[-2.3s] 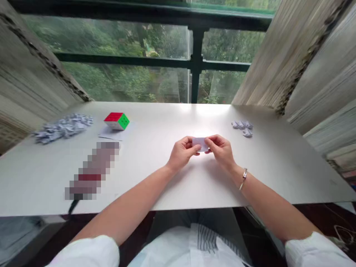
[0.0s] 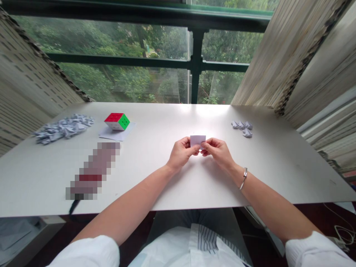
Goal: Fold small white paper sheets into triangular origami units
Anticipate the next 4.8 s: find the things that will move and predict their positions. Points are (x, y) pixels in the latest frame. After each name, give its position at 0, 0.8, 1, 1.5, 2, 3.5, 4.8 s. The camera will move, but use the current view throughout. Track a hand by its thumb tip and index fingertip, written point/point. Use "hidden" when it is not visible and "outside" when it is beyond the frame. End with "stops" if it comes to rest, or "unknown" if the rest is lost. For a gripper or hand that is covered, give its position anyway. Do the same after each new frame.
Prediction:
small white paper sheet: (197, 142) (199, 140) (200, 139) (198, 141) (212, 133) (198, 138) (196, 143)
left hand: (202, 146)/(199, 143) (201, 147)/(197, 141) (199, 145)/(194, 139) (202, 148)/(200, 149) (191, 143)/(188, 145) (198, 145)/(191, 148) (197, 144)/(194, 143)
right hand: (202, 144)/(203, 147) (203, 142)/(205, 146) (204, 141)/(206, 145) (202, 143)/(205, 146) (213, 135)/(216, 139) (202, 143)/(205, 148) (203, 146)/(205, 150)

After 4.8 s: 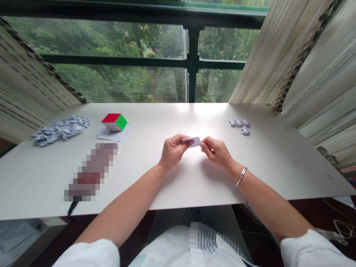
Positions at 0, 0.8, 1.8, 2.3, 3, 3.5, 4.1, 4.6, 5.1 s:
left hand: (194, 142)/(192, 142) (195, 143)/(194, 142) (198, 148)/(198, 147) (199, 147)/(198, 145) (198, 144)/(199, 142) (198, 145)/(200, 140) (199, 146)/(200, 141) (197, 142)/(197, 137) (187, 133)/(195, 134)
right hand: (201, 145)/(202, 149) (202, 145)/(201, 146) (211, 135)/(212, 136) (204, 142)/(203, 137) (205, 143)/(200, 137) (204, 142)/(201, 135) (202, 144)/(201, 141) (205, 146)/(203, 144) (204, 149)/(201, 147)

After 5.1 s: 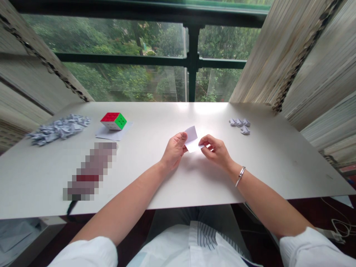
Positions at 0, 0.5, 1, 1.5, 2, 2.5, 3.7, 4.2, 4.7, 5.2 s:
small white paper sheet: (192, 141) (190, 143) (193, 141) (195, 147) (193, 152) (189, 151) (190, 153) stops
left hand: (186, 133)/(195, 134) (194, 140)/(190, 134) (193, 140)/(190, 132) (191, 145)/(193, 133) (194, 146)/(194, 146) (192, 142)/(191, 141) (195, 144)/(193, 143) (195, 145)/(193, 144) (196, 146)/(193, 144) (195, 145)/(193, 148)
right hand: (204, 149)/(200, 147) (205, 150)/(199, 148) (198, 145)/(203, 139) (204, 145)/(200, 140) (200, 147)/(199, 142) (199, 151)/(194, 147) (196, 151)/(199, 149) stops

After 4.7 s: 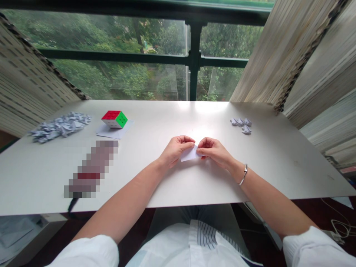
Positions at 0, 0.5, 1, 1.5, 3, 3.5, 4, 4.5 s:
right hand: (197, 152)/(200, 149) (197, 151)/(201, 148) (197, 153)/(200, 148) (197, 154)/(199, 148) (199, 146)/(204, 150) (202, 145)/(205, 149) (206, 144)/(207, 147) (207, 142)/(207, 145)

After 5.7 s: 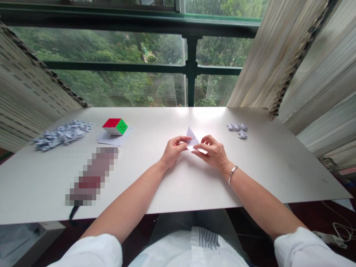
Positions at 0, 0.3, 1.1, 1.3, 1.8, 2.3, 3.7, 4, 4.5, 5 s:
small white paper sheet: (192, 139) (192, 139) (192, 142) (192, 143) (198, 152) (197, 157) (194, 156) stops
left hand: (190, 144)/(191, 139) (190, 144)/(192, 139) (191, 147)/(191, 139) (191, 147)/(192, 140) (195, 150)/(194, 144) (194, 149)/(194, 145) (196, 150)/(191, 150) stops
right hand: (195, 151)/(195, 148) (197, 147)/(196, 148) (196, 148)/(200, 154) (195, 149)/(200, 155) (200, 145)/(201, 143) (201, 152)/(195, 150) (198, 149)/(197, 149) stops

